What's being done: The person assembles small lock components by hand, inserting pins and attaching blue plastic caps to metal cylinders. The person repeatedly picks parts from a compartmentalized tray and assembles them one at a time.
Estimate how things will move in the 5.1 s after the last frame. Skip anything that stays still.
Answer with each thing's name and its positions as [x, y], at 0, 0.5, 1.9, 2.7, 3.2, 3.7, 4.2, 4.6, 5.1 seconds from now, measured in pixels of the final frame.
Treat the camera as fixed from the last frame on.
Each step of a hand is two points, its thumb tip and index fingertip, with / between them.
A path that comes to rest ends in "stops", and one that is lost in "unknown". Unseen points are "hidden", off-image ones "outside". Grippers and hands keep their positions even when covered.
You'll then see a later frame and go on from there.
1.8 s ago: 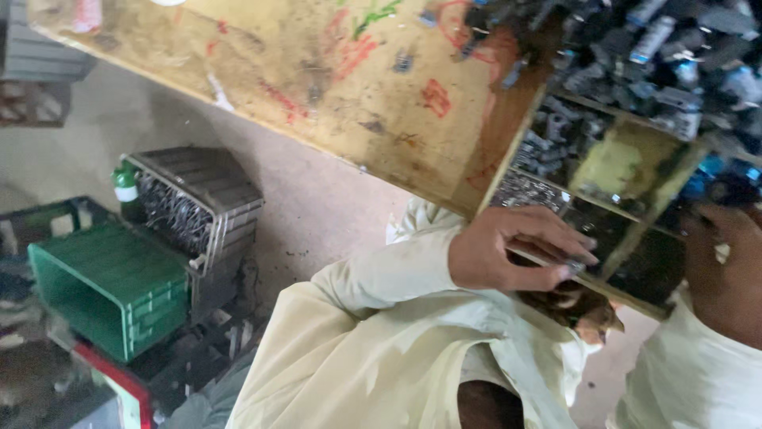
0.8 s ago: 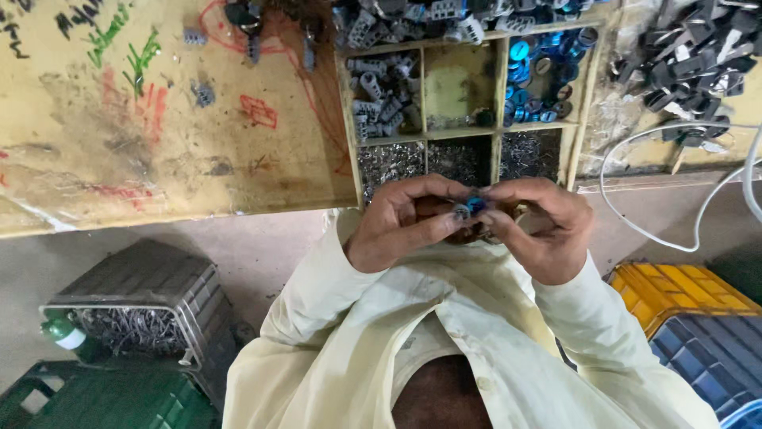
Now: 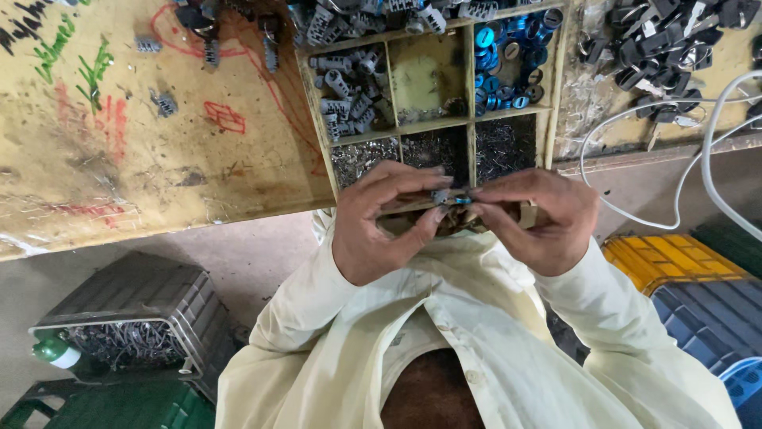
grey metal lock cylinder: [441, 197] [451, 239] [420, 269] hidden hidden hidden hidden hidden hidden
blue lock cap: [462, 200] [466, 241] hidden hidden hidden hidden hidden hidden hidden
tiny metal lock shutter assembly: hidden hidden hidden hidden hidden [376, 218] [444, 215] [440, 213] [425, 211]
left hand: [433, 221]/[439, 185] [455, 257]/[464, 227] [419, 292]/[418, 234] [379, 203]/[373, 193] [373, 200]/[366, 189] [373, 226]/[361, 215] [423, 223]/[428, 204] [425, 217]/[432, 200] [421, 221]/[423, 202]
right hand: [477, 204]/[480, 194] [481, 220]/[484, 214] [462, 281]/[459, 259] [445, 185]/[450, 171] [436, 193]/[438, 182] [438, 197]/[442, 184] [460, 216]/[458, 209] [455, 216]/[452, 207] [468, 180]/[483, 170]

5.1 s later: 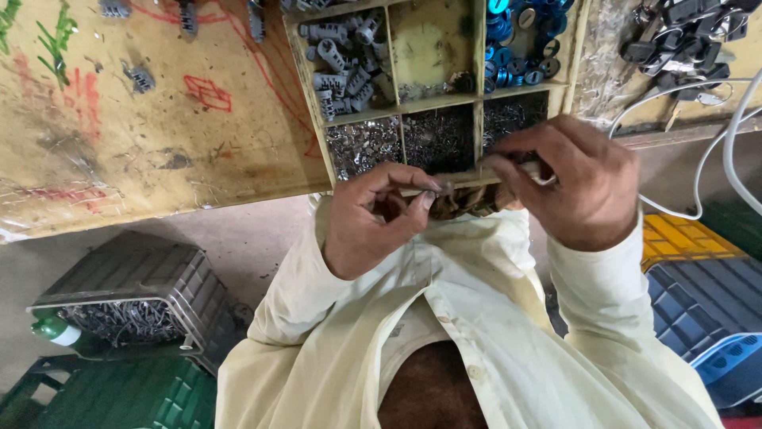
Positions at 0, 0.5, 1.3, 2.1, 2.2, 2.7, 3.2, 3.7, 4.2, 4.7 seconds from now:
tiny metal lock shutter assembly: [433, 192] [438, 196] [449, 193] [450, 193] [451, 192] [445, 188] [442, 188] [455, 203] [457, 198] [481, 191]
left hand: [429, 203]/[432, 183] [432, 204]/[432, 192] [437, 202]/[437, 191] [434, 207]/[442, 189] [434, 208]/[440, 189] [434, 205]/[431, 184] [434, 204]/[434, 187] [441, 215]/[442, 196] [450, 210]/[449, 191] [468, 197]/[476, 185]
right hand: [481, 157]/[498, 147] [507, 145]/[513, 139] [462, 197]/[462, 187] [465, 200]/[462, 190] [464, 200]/[463, 189] [462, 201]/[468, 180] [498, 155]/[511, 146] [500, 142]/[507, 140] [511, 142]/[520, 140] [498, 194]/[513, 184]

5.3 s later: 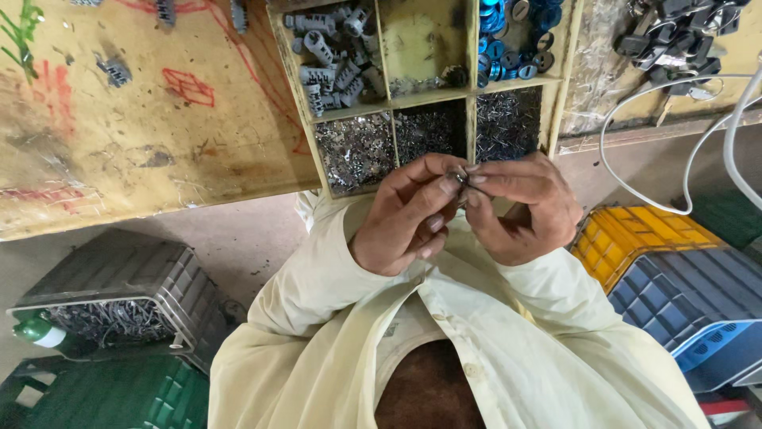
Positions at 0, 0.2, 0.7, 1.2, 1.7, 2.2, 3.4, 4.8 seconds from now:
grey metal lock cylinder: hidden hidden hidden hidden [454, 209] [430, 196] [442, 209] [438, 188]
tiny metal lock shutter assembly: [462, 178] [459, 173] [407, 210] [322, 183] [436, 205] [419, 196] hidden hidden
left hand: [444, 184]/[462, 176] [442, 181]/[459, 176] [401, 217]/[401, 203] [317, 192]/[310, 178] [425, 217]/[419, 206] [420, 214]/[400, 196] [431, 228]/[438, 201] [434, 212]/[441, 178]
right hand: [471, 184]/[490, 181] [471, 179]/[487, 176] [421, 216]/[428, 206] [292, 65]/[283, 49] [461, 207]/[465, 190] [452, 201]/[445, 185] [498, 79]/[513, 60] [516, 83]/[526, 76]

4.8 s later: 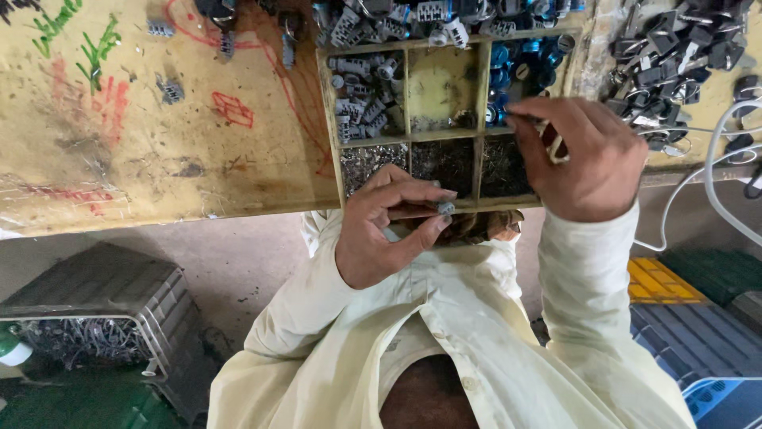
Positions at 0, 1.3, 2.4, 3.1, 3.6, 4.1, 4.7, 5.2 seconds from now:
grey metal lock cylinder: [445, 207] [437, 213] [441, 230] [428, 220] [424, 214] [441, 230] [560, 119] [560, 119]
blue lock cap: hidden [448, 206] [448, 228] [441, 220] [438, 213] [451, 233] [567, 126] [567, 126]
black-headed keys on a ring: hidden hidden hidden [472, 225] [472, 211] [522, 177] [582, 137] [582, 137]
left hand: [441, 228]/[448, 199] [434, 225]/[442, 196] [454, 239]/[460, 214] [435, 230]/[443, 208] [436, 223]/[440, 204] [439, 241]/[441, 205] [391, 203]/[390, 191] [386, 210]/[381, 194]
right hand: [509, 125]/[518, 119] [464, 209]/[465, 192] [615, 108]/[641, 95] [482, 222]/[495, 204] [487, 207]/[489, 190] [492, 219]/[493, 202] [468, 184]/[469, 172] [446, 186]/[450, 174]

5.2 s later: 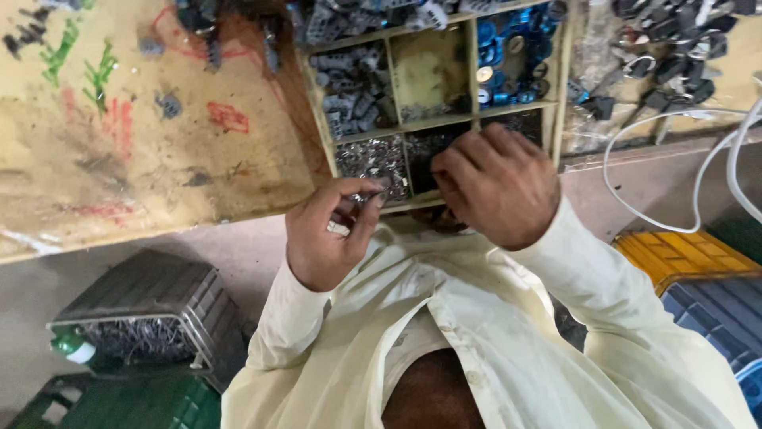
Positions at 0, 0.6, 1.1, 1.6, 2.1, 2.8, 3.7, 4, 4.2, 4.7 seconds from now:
tiny metal lock shutter assembly: hidden [375, 187] [383, 202] [449, 206] [444, 207] [434, 197] [466, 187] [461, 188] [457, 186] [394, 210]
left hand: [378, 204]/[371, 188] [369, 196]/[369, 179] [376, 209]/[377, 194] [433, 211]/[442, 197] [427, 213]/[433, 197] [427, 216]/[429, 196] [451, 192]/[470, 190] [445, 188]/[463, 190] [441, 190]/[461, 187] [387, 216]/[386, 202]
right hand: [440, 174]/[442, 162] [438, 182]/[442, 174] [429, 187]/[423, 174] [465, 214]/[465, 201] [458, 214]/[457, 200] [500, 164]/[506, 156] [470, 199]/[491, 196] [466, 197]/[486, 192] [465, 192]/[482, 186] [416, 225]/[411, 207]

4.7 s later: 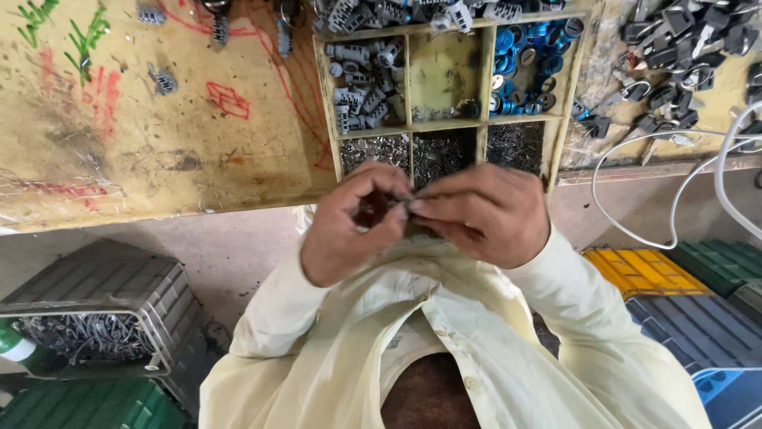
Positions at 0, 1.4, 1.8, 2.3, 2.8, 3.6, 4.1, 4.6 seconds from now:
grey metal lock cylinder: [577, 108] [577, 108] [577, 108] [577, 108] [577, 108] [577, 108] [534, 138] [486, 170]
blue lock cap: [585, 114] [585, 114] [585, 114] [585, 114] [585, 114] [585, 114] [601, 116] [476, 186]
black-headed keys on a ring: [598, 125] [598, 125] [598, 125] [598, 125] [598, 125] [598, 125] [617, 133] [468, 212]
grey metal lock cylinder: hidden hidden [445, 223] [444, 192] [465, 205] [464, 213] [470, 217] [432, 220]
blue lock cap: hidden hidden hidden hidden [470, 194] [473, 214] [480, 216] [446, 217]
tiny metal lock shutter assembly: [406, 203] [428, 181] hidden hidden hidden hidden hidden hidden
left hand: [398, 208]/[398, 194] [429, 199]/[419, 183] [433, 229]/[447, 200] [435, 213]/[441, 178] [453, 219]/[468, 187] [466, 234]/[471, 205] [463, 226]/[479, 202] [434, 221]/[446, 203]
right hand: [426, 219]/[426, 200] [457, 190]/[450, 175] [444, 225]/[461, 222] [516, 102]/[525, 89] [485, 201]/[482, 184] [488, 213]/[481, 187] [616, 143]/[649, 134] [470, 216]/[495, 202]

